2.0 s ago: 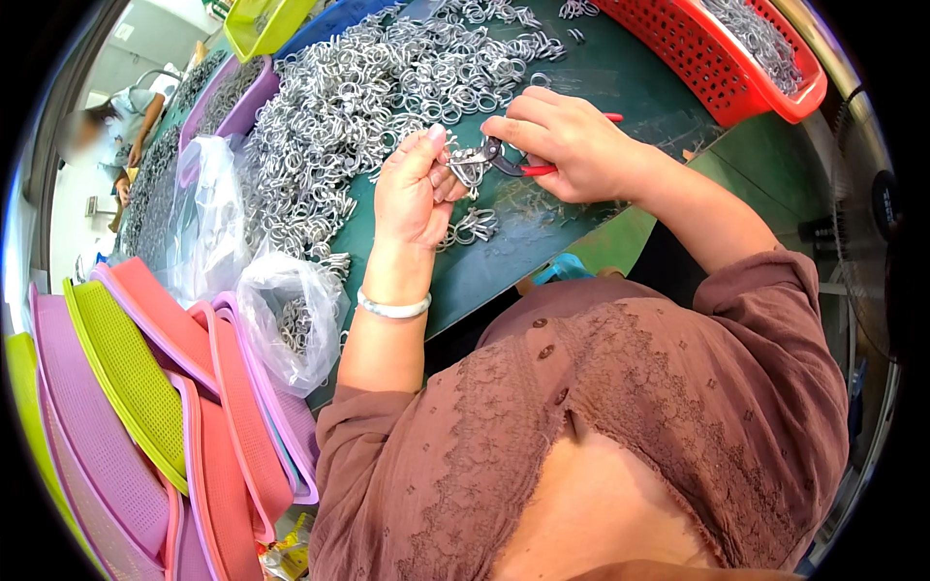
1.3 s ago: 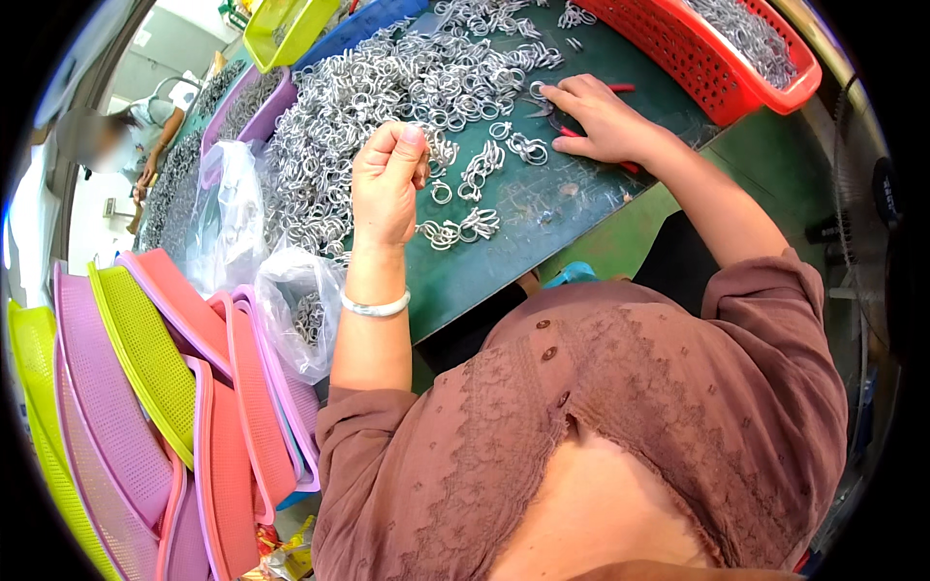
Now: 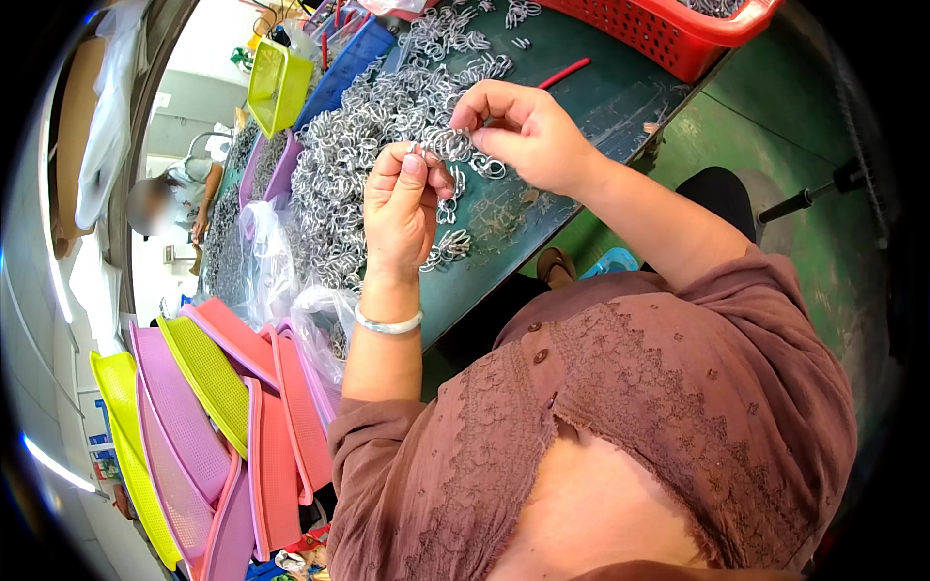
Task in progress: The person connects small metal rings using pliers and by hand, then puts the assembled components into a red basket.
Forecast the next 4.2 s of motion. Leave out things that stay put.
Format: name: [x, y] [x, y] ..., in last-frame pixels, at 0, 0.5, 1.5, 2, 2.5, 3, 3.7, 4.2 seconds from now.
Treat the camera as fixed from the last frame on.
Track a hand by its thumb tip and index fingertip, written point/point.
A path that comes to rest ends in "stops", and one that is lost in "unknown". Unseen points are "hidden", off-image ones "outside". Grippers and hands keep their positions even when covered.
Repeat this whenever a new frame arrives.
small cluster of linked metal rings: [448, 145] [441, 150] [450, 154] [441, 155] [443, 153] [446, 156] [452, 165] [462, 164]
left hand: [411, 154]/[425, 156] [417, 160]/[426, 156] [426, 160]/[432, 157] [412, 157]/[423, 159] [416, 157]/[426, 161] [419, 161]/[424, 155] [426, 163]/[440, 165] [433, 169]/[444, 170]
right hand: [474, 135]/[456, 120] [463, 142]/[450, 135] [478, 152]/[446, 138] [464, 156]/[448, 137] [465, 144]/[460, 134] [468, 145]/[464, 140] [470, 158]/[460, 153] [477, 149]/[466, 143]

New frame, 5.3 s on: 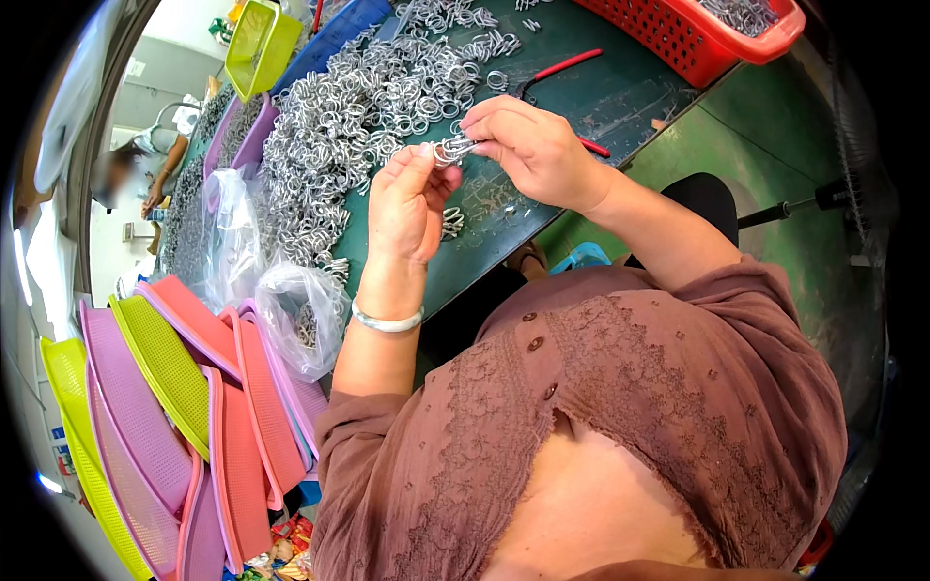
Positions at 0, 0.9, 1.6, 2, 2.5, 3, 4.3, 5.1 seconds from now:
red-handled pliers: [541, 96] [541, 96] [542, 113] [551, 111] [473, 134] [468, 137] [455, 145] [436, 163]
small cluster of linked metal rings: [453, 150] [458, 146] [422, 139] [423, 150] [411, 153] [413, 155] [412, 165] [420, 179]
left hand: [424, 144]/[434, 152] [438, 154]/[442, 154] [400, 137]/[412, 137] [392, 145]/[401, 145] [383, 147]/[389, 147] [394, 147]/[405, 153] [379, 149]/[396, 149] [407, 149]/[413, 155]
right hand: [483, 146]/[479, 136] [478, 160]/[475, 136] [565, 143]/[548, 74] [581, 111]/[553, 83] [526, 142]/[483, 101] [510, 144]/[485, 117] [506, 146]/[466, 121] [488, 131]/[454, 121]

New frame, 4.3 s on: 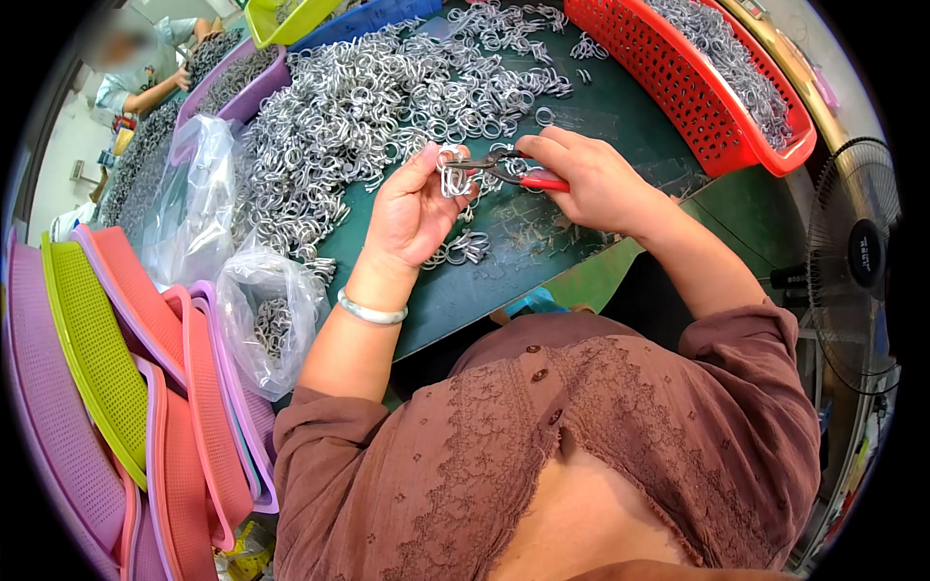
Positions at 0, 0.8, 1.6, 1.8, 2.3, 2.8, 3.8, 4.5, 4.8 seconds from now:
red-handled pliers: [523, 170] [510, 182] [513, 147] [504, 151] [504, 145] [495, 156] [505, 170] [510, 184] [515, 188]
small cluster of linked metal rings: [455, 174] [452, 191] [436, 164] [439, 165] [444, 164] [427, 160] [436, 172] stops
left hand: [422, 145]/[444, 152] [448, 155]/[453, 163] [408, 134]/[440, 138] [409, 137]/[443, 138] [484, 166]/[465, 145] [445, 144]/[438, 165] [460, 169]/[450, 178] [446, 174]/[451, 192] [446, 163]/[456, 192]
right hand: [553, 185]/[526, 148] [549, 166]/[525, 145] [546, 162]/[521, 119] [532, 167]/[510, 126] [537, 153]/[526, 123] [518, 173]/[519, 141] [515, 195]/[511, 161] [512, 220]/[504, 206] [509, 220]/[507, 222]

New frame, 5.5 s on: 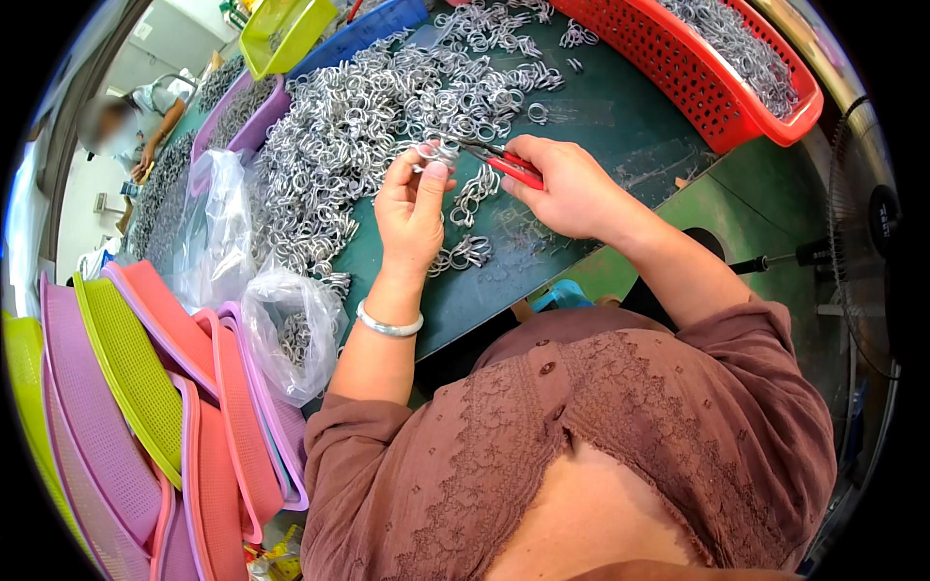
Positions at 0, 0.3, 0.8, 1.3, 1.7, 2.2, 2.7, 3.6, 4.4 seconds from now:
red-handled pliers: [503, 161] [502, 164] [528, 157] [588, 135] stops
small cluster of linked metal rings: [437, 155] [436, 159] [424, 159] [445, 165] [466, 163] [469, 164] [460, 167] [471, 163] [474, 184]
left hand: [434, 163]/[433, 146] [431, 163]/[439, 150] [425, 162]/[430, 152] [444, 173]/[437, 167] [445, 171]/[448, 164] [460, 179]/[458, 175] [445, 174]/[448, 170] [446, 170]/[451, 155] [455, 175]/[464, 168]
right hand: [511, 182]/[515, 160] [510, 185]/[517, 165] [536, 187]/[541, 146] [544, 162]/[531, 112] [486, 161]/[472, 153] [487, 156]/[475, 154] [481, 154]/[478, 148] [495, 136]/[486, 135] [492, 159]/[487, 157]

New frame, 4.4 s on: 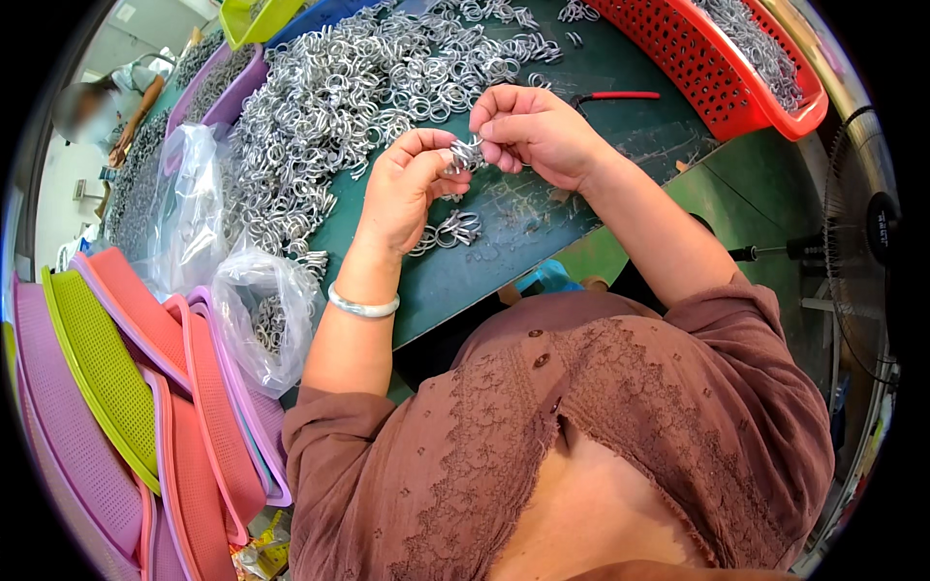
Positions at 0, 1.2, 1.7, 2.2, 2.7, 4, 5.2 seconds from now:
left hand: [444, 146]/[455, 139] [443, 147]/[441, 169] [452, 149]/[452, 172] [432, 132]/[450, 136] [435, 144]/[456, 136] [427, 133]/[443, 123] [446, 159]/[440, 168]
right hand: [487, 129]/[481, 128] [481, 151]/[453, 124] [483, 163]/[464, 130] [489, 133]/[476, 131] [485, 138]/[477, 134] [486, 152]/[482, 146] [512, 165]/[488, 149]

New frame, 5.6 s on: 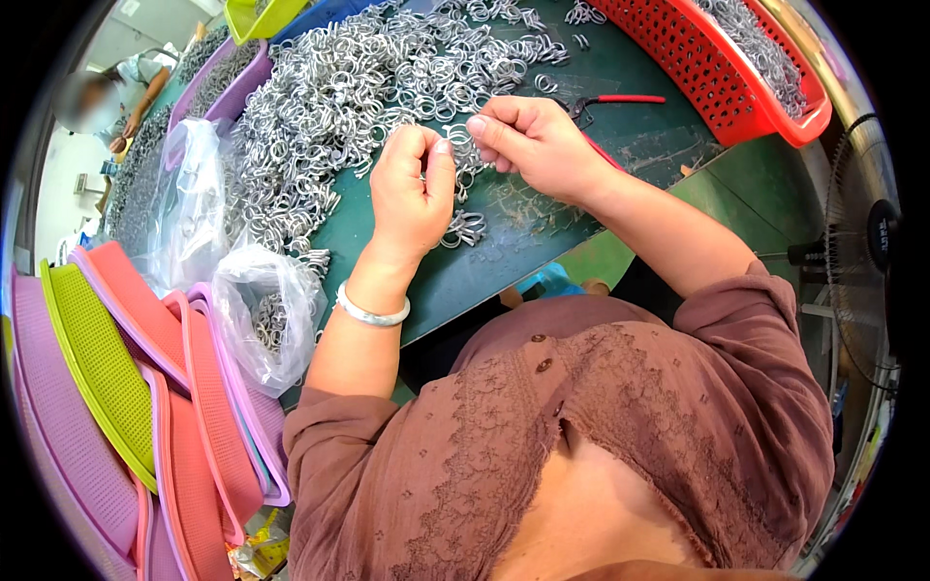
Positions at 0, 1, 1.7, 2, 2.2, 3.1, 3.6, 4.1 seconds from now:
small cluster of linked metal rings: [456, 142] [456, 136] [456, 130] [455, 137] [452, 137] [452, 133] [467, 141] [475, 137]
left hand: [440, 144]/[434, 154] [450, 149]/[457, 128] [436, 135]/[451, 124] [457, 153]/[454, 145] [453, 151]/[451, 144] [447, 142]/[439, 122] [457, 154]/[454, 130] [444, 153]/[430, 117]
right hand: [471, 129]/[482, 150] [469, 118]/[478, 133] [480, 107]/[481, 114] [478, 117]/[476, 121] [477, 118]/[474, 122] [478, 124]/[473, 126] [481, 121]/[479, 125] [481, 117]/[472, 114]

